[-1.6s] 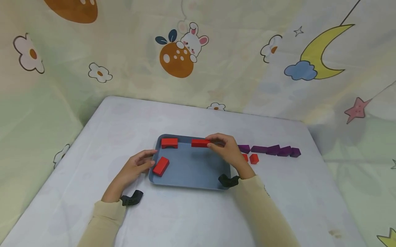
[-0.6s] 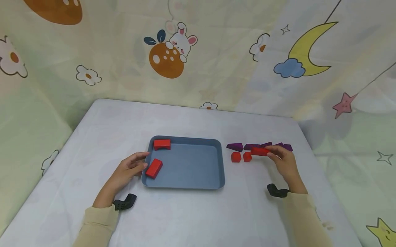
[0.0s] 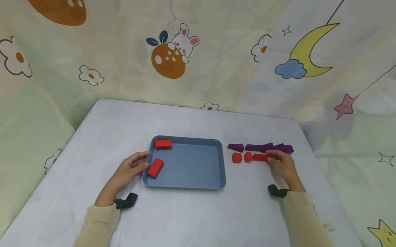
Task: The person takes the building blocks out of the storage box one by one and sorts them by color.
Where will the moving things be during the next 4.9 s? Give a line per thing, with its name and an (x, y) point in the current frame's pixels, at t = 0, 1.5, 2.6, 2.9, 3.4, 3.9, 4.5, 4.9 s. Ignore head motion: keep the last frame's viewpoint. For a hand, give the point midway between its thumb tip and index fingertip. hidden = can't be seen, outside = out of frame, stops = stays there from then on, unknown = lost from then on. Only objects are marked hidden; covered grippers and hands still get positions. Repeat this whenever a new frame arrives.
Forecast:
red rectangular block: (155, 168) (155, 168) (155, 167) (156, 167) (175, 154) (214, 150) (268, 149) (280, 154)
right hand: (270, 156) (202, 143) (159, 162) (161, 163) (181, 152) (222, 148) (275, 149) (287, 154)

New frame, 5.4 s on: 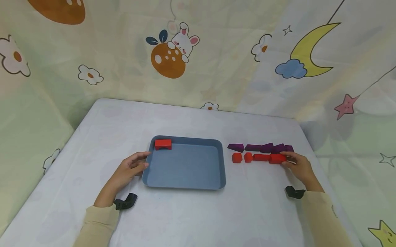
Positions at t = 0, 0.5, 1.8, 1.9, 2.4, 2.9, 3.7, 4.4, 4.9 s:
red arch block: (163, 144) (163, 144) (163, 144) (163, 144) (163, 144) (162, 145) (193, 143) (255, 144) (285, 148)
right hand: (285, 159) (281, 152) (190, 139) (186, 140) (173, 144) (168, 146) (200, 143) (263, 143) (293, 147)

